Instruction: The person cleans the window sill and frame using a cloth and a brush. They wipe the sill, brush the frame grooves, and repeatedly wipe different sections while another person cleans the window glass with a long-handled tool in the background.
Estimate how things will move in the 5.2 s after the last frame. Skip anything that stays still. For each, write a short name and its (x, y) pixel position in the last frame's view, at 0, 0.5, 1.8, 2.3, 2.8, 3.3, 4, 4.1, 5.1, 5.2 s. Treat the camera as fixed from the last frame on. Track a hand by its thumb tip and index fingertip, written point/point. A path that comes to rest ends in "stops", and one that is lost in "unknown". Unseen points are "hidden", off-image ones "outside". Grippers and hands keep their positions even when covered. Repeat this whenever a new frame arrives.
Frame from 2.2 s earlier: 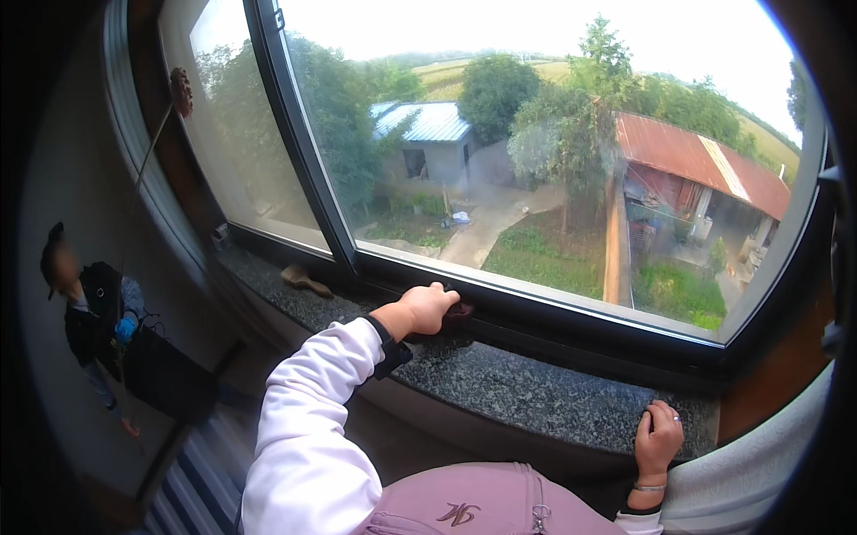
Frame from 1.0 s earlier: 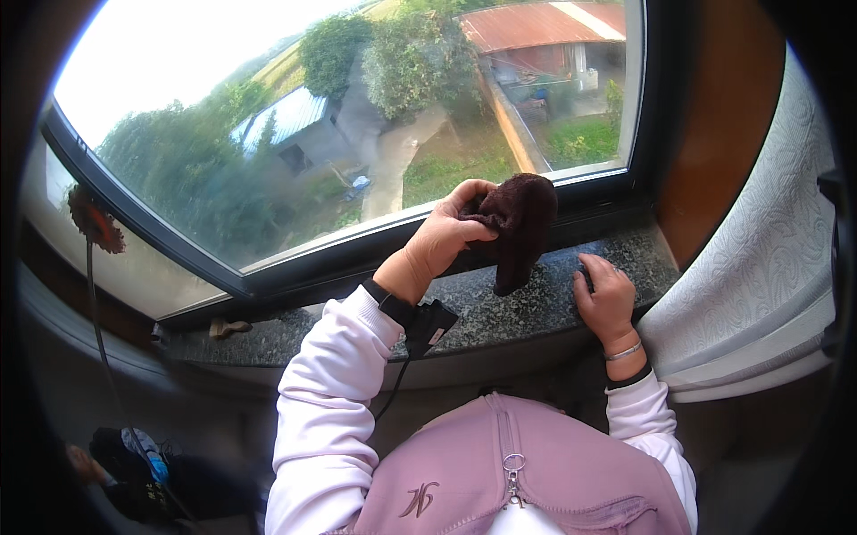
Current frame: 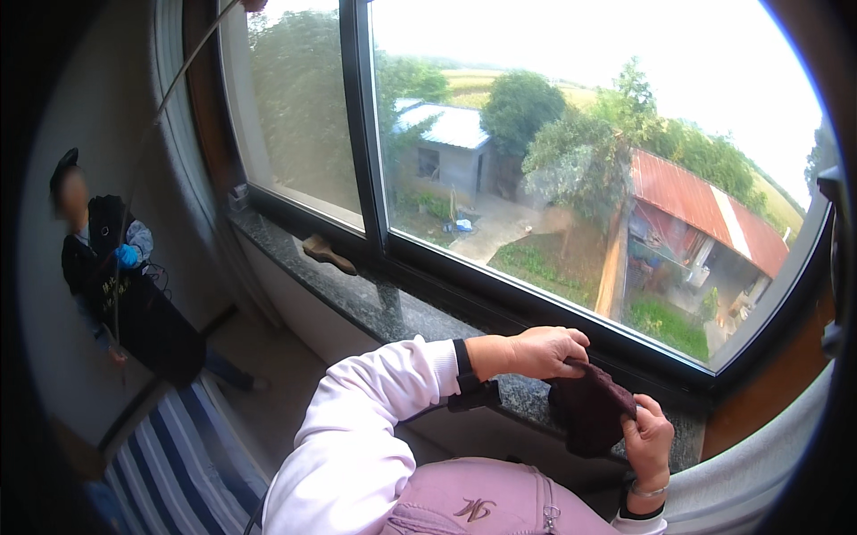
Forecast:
dark maroon cleaning cloth: (591, 407) (600, 399) (387, 313) (395, 274) (453, 305) (614, 398) (678, 426) (680, 426) (462, 317) (434, 298)
left hand: (581, 378)/(583, 369) (614, 364)/(606, 370) (380, 269)/(380, 267) (399, 249)/(383, 224) (464, 295)/(458, 276) (630, 372)/(633, 358) (691, 421)/(706, 400) (689, 419)/(706, 396) (461, 313)/(481, 295) (428, 294)/(445, 277)
right hand: (628, 416)/(628, 412) (652, 394)/(636, 380) (652, 437)/(655, 428) (644, 437)/(647, 431) (636, 435)/(643, 429) (633, 433)/(640, 428) (624, 439)/(632, 443) (622, 441)/(630, 445) (627, 436)/(634, 427) (629, 436)/(635, 427)

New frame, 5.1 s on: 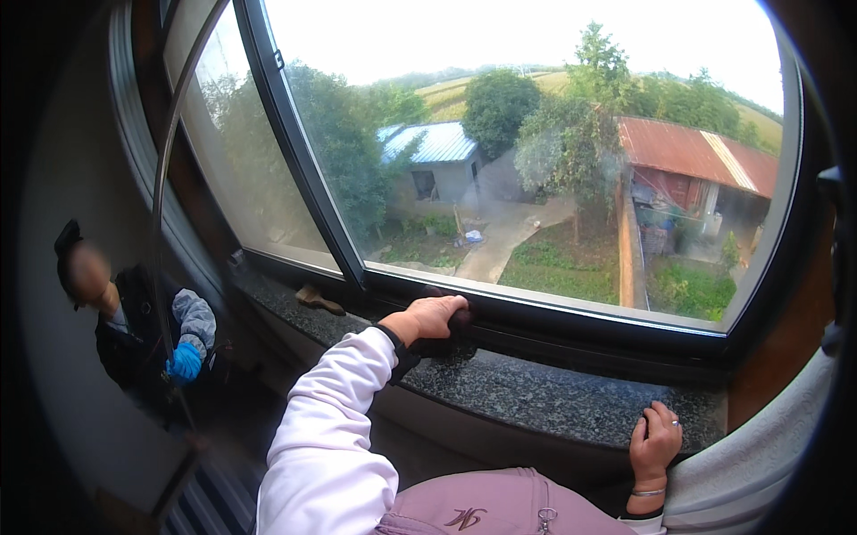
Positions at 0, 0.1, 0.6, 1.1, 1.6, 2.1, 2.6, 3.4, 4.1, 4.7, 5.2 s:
dark maroon cleaning cloth: (449, 336) (420, 322) (399, 312) (538, 356) (654, 368) (657, 437) (658, 376) (564, 407) (698, 386) (678, 486) (538, 505)
left hand: (446, 332)/(463, 310) (414, 320)/(427, 301) (397, 310)/(400, 294) (533, 347)/(539, 332) (653, 379)/(660, 350) (569, 469)/(582, 432) (473, 458)/(480, 447) (425, 473)/(430, 469) (519, 494)/(524, 485) (476, 504)/(480, 496) (521, 496)/(537, 471)
right hand: (642, 423)/(648, 412) (644, 423)/(649, 413) (641, 422)/(648, 411) (632, 423)/(643, 410) (644, 432)/(682, 397) (653, 451)/(682, 418) (639, 397)/(659, 370) (575, 435)/(562, 410) (709, 381)/(708, 377) (682, 485)/(684, 469) (559, 496)/(548, 491)

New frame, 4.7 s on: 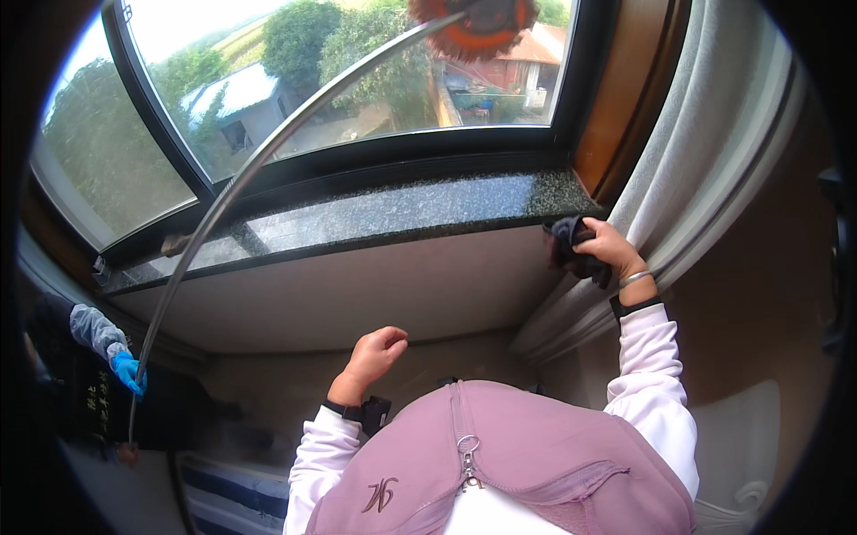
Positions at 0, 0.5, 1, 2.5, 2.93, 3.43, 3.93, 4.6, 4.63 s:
dark maroon cleaning cloth: (573, 249) (458, 304) (404, 332) (389, 445) (387, 443) (387, 443) (397, 449) (383, 448) (384, 448)
left hand: (406, 342)/(405, 335) (438, 307)/(437, 278) (369, 337)/(371, 330) (368, 439)/(368, 446) (370, 444)/(372, 448) (365, 444)/(361, 447) (375, 451)/(374, 452) (366, 447)/(368, 451) (365, 446)/(368, 450)
right hand: (576, 245)/(569, 234) (468, 279)/(457, 288) (455, 296)/(453, 285) (419, 222)/(414, 189) (429, 205)/(423, 176) (431, 203)/(424, 174) (429, 213)/(422, 182) (416, 212)/(411, 183) (415, 212)/(410, 182)

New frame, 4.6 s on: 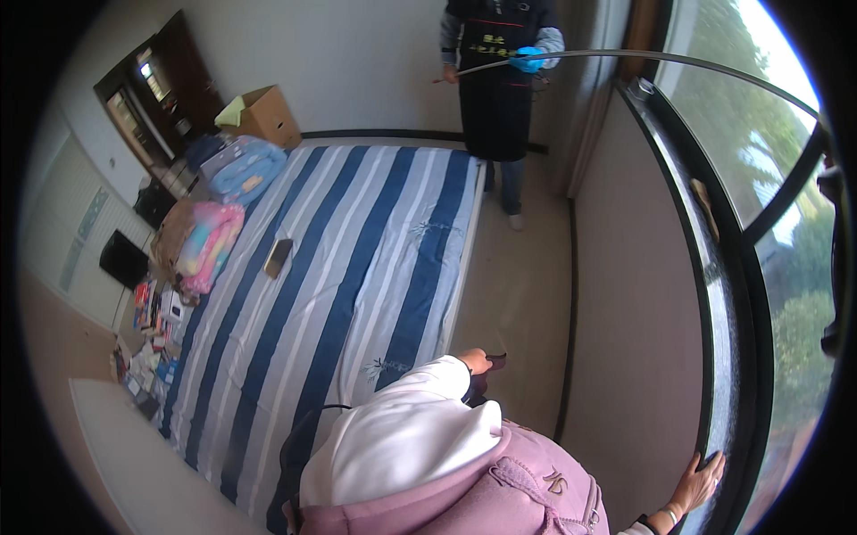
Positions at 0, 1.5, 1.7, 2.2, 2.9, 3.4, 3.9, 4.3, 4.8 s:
dark maroon cleaning cloth: (482, 379) (482, 359) (495, 350) (555, 306) (542, 340) (514, 372) (506, 355) (532, 367) (526, 379)
left hand: (491, 362)/(483, 362) (499, 336)/(495, 347) (519, 335)/(513, 332) (556, 293)/(551, 287) (556, 308)/(552, 326) (544, 326)/(536, 342) (534, 329)/(516, 341) (567, 347)/(545, 355) (558, 348)/(540, 357)
right hand: (701, 457)/(724, 452) (688, 449)/(708, 452) (685, 445)/(707, 446) (681, 448)/(704, 448) (685, 454)/(707, 454) (692, 449)/(712, 451) (701, 463)/(724, 456) (695, 464)/(721, 458) (688, 457)/(711, 458)

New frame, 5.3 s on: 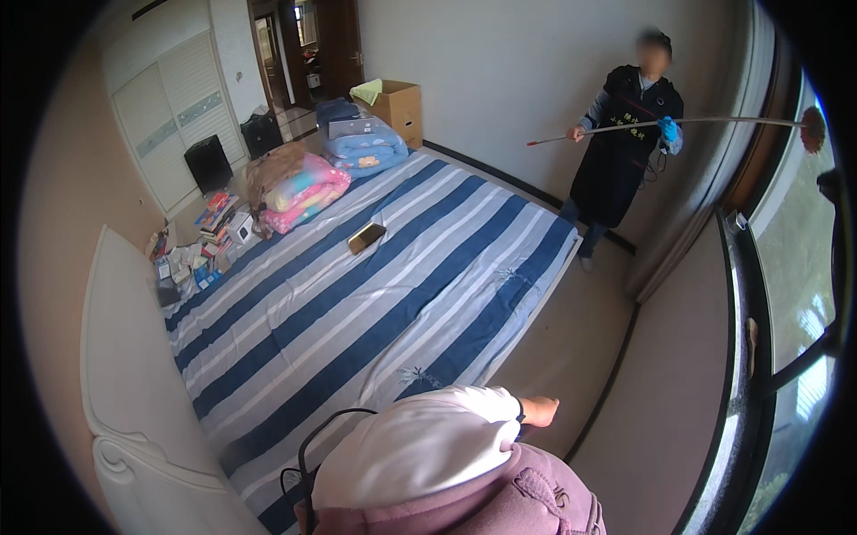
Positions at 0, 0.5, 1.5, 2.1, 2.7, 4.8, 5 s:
dark maroon cleaning cloth: (530, 427) (526, 436) (513, 438) (542, 411) (578, 403) hidden hidden
left hand: (551, 412)/(553, 405) (541, 427)/(539, 424) (547, 418)/(541, 411) (576, 388)/(568, 379) (622, 410)/(599, 407) (704, 479)/(722, 464) (703, 485)/(721, 468)

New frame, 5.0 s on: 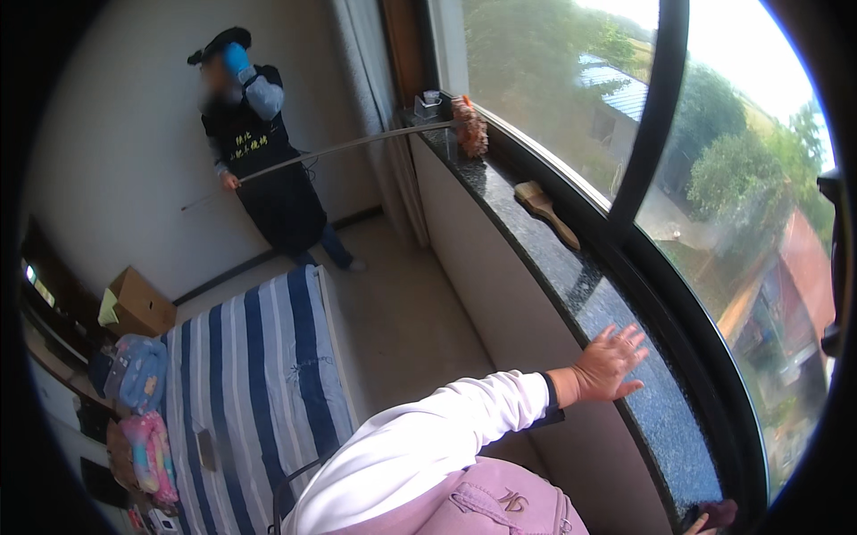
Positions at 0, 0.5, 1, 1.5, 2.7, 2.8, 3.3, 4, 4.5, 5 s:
dark maroon cleaning cloth: (714, 515) (656, 369) (628, 340) (615, 341) (572, 288) (571, 287) (689, 454) (690, 355) (668, 316) (686, 338)
left hand: (638, 384)/(643, 347) (472, 350)/(472, 332) (394, 313)/(390, 300) (513, 286)/(516, 273) (560, 258)/(568, 223) (561, 257)/(569, 224) (563, 257)/(572, 227) (565, 259)/(571, 235) stops
right hand: (692, 513)/(709, 525) (633, 390)/(675, 359) (609, 361)/(646, 326) (588, 360)/(628, 330) (539, 296)/(573, 282) (540, 296)/(576, 282) (678, 441)/(691, 458) (678, 362)/(699, 357) (664, 313)/(679, 314) (683, 353)/(692, 341)

